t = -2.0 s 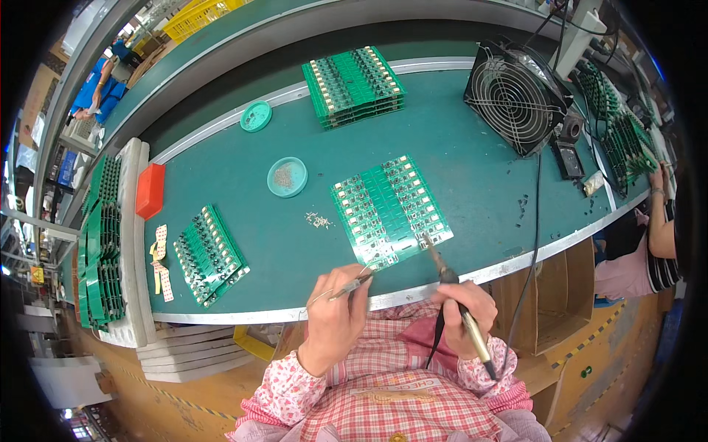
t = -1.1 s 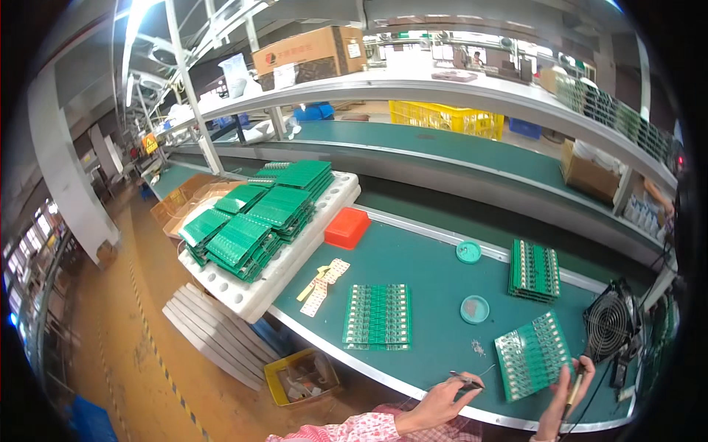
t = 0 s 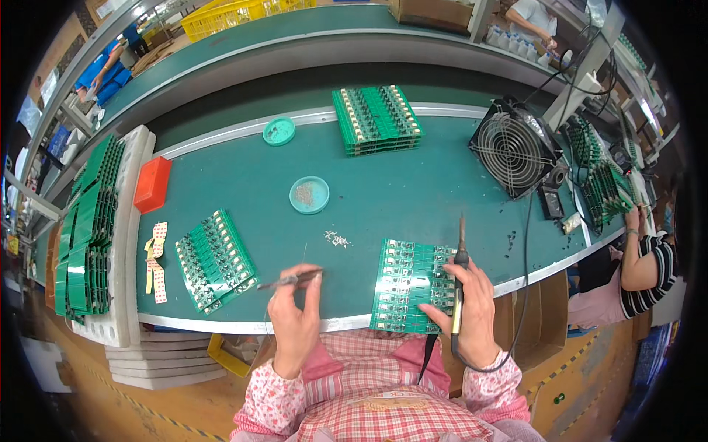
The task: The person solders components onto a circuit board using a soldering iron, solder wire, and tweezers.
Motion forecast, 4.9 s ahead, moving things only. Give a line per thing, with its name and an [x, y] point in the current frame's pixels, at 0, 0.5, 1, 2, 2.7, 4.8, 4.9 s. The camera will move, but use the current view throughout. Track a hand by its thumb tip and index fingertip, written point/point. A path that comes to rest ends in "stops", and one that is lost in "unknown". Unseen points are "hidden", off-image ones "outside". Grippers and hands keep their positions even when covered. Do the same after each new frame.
soldering iron: [459, 282] [458, 261] [458, 264] [458, 266] [458, 266] [469, 275] [468, 280]
metal tweezers: [291, 280] [319, 268] [308, 268] [300, 271] [304, 272] [353, 269] [355, 269]
thin solder wire: [301, 265] [303, 276] [315, 256] [307, 256] [312, 258] [339, 273] [340, 274]
left hand: [316, 280]/[312, 271] [331, 273]/[335, 261] [324, 270]/[323, 261] [319, 271]/[316, 262] [319, 270]/[318, 263] [365, 269]/[368, 261] [366, 270]/[369, 261]
right hand: [427, 305]/[450, 269] [439, 289]/[445, 249] [439, 286]/[446, 253] [439, 287]/[447, 252] [440, 286]/[447, 253] [440, 287]/[456, 258] [447, 286]/[458, 264]

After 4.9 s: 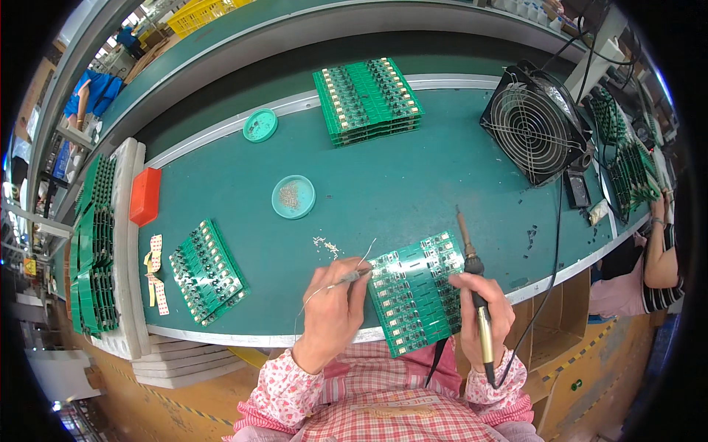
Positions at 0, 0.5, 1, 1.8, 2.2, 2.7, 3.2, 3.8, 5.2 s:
soldering iron: [478, 290] [464, 298] [459, 303] [445, 311] [463, 308] [447, 288] [471, 272] [469, 272] [461, 301]
metal tweezers: [348, 277] [350, 280] [352, 280] [353, 281] [353, 280] [330, 277] [296, 283] [297, 283] [348, 287]
thin solder wire: [332, 283] [333, 286] [332, 288] [332, 288] [331, 286] [314, 284] [303, 268] [304, 268] [324, 298]
left hand: [361, 277]/[364, 267] [362, 278]/[366, 268] [362, 279]/[366, 268] [363, 280]/[367, 267] [363, 278]/[366, 267] [347, 281]/[347, 268] [313, 281]/[312, 273] [312, 280]/[312, 273] [360, 288]/[363, 277]
right hand: [453, 294]/[466, 272] [451, 304]/[452, 287] [442, 306]/[441, 292] [420, 307]/[419, 297] [439, 306]/[438, 297] [421, 307]/[432, 273] [443, 288]/[459, 259] [444, 288]/[459, 261] [439, 310]/[449, 292]

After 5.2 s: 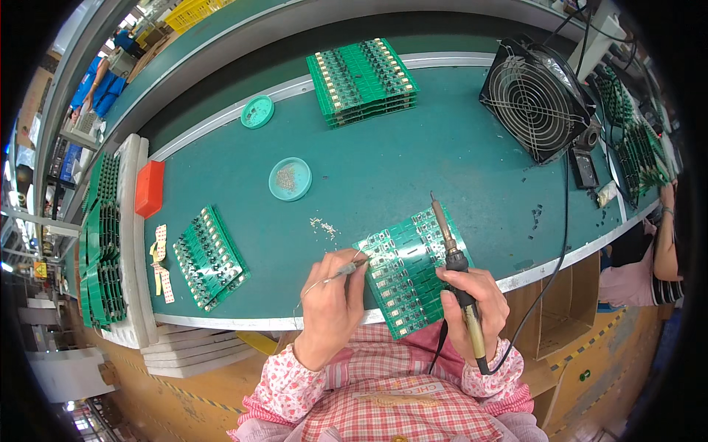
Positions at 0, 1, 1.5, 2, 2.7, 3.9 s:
soldering iron: [461, 283] [451, 300] [462, 300] [451, 297] [451, 295] [448, 287]
right hand: [439, 292]/[448, 273] [435, 302]/[434, 290] [439, 295]/[436, 287] [426, 291]/[422, 285] [424, 288]/[419, 281] [428, 291]/[426, 275]

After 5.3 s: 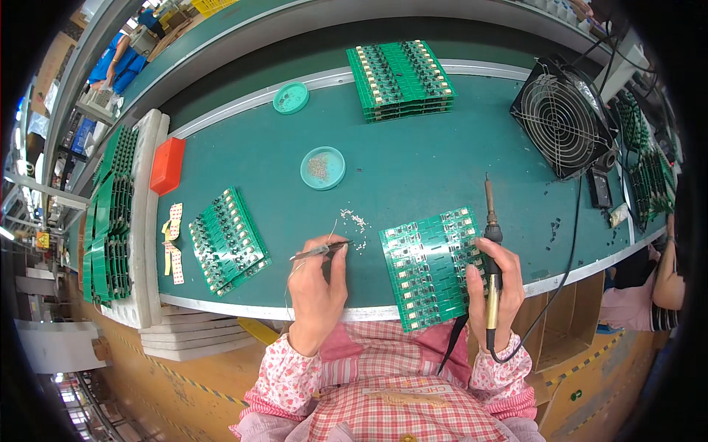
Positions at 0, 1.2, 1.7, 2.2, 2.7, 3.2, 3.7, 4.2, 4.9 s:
soldering iron: [492, 259] [493, 261] [493, 266] [476, 301] [481, 302] [471, 301] [454, 310] [459, 314] [474, 302]
metal tweezers: [320, 250] [371, 262] stops
thin solder wire: [330, 239] [345, 269] stops
left hand: [341, 250]/[336, 245] [382, 265]/[384, 258] stops
right hand: [467, 270]/[484, 243] [466, 269]/[483, 244] [468, 275]/[484, 252] [461, 301]/[460, 292] [463, 299]/[460, 293] [451, 293]/[448, 291] [435, 305]/[434, 297] [439, 304]/[439, 299] [454, 297]/[449, 294]

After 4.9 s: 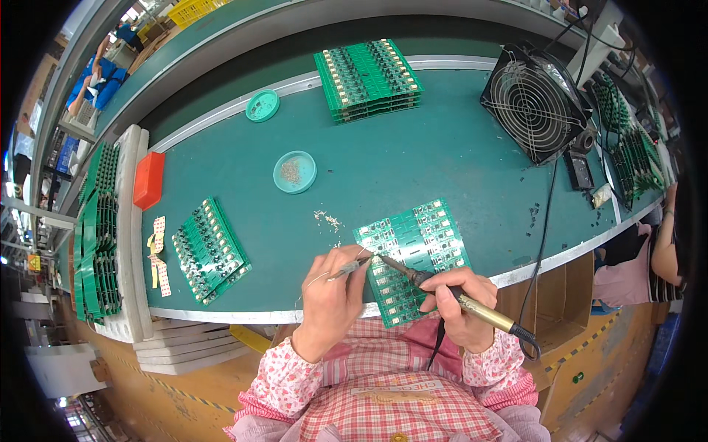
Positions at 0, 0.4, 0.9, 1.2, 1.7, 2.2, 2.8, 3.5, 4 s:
soldering iron: [454, 293] [447, 291] [456, 290] [449, 290] [450, 292] [440, 302] [469, 302] stops
right hand: [433, 289]/[427, 287] [427, 287]/[422, 285] [435, 289]/[430, 285] [428, 287]/[423, 285] [426, 289]/[422, 285] [419, 301]/[416, 293] [455, 301]/[450, 296] [460, 305]/[458, 293] [459, 305]/[456, 293]

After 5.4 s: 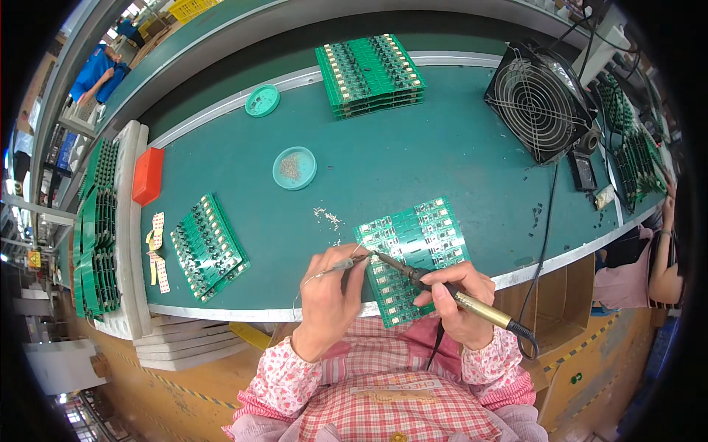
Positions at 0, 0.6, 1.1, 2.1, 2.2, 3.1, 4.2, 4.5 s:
soldering iron: [451, 291] [449, 294] [455, 302] [422, 309] [430, 310] [475, 270] [474, 277] [472, 276]
metal tweezers: [346, 263] [347, 262] [348, 261] [384, 342] [380, 342] [307, 261] [335, 266] [342, 274]
thin solder wire: [321, 273] [322, 272] [323, 271] [332, 329] [324, 329] [311, 257] [325, 268] [328, 277]
right hand: [428, 286]/[427, 281] [424, 289]/[424, 283] [434, 296]/[435, 289] [401, 324]/[404, 314] [407, 321]/[412, 312] [454, 265]/[462, 254] [453, 267]/[457, 256] [452, 267]/[456, 257]

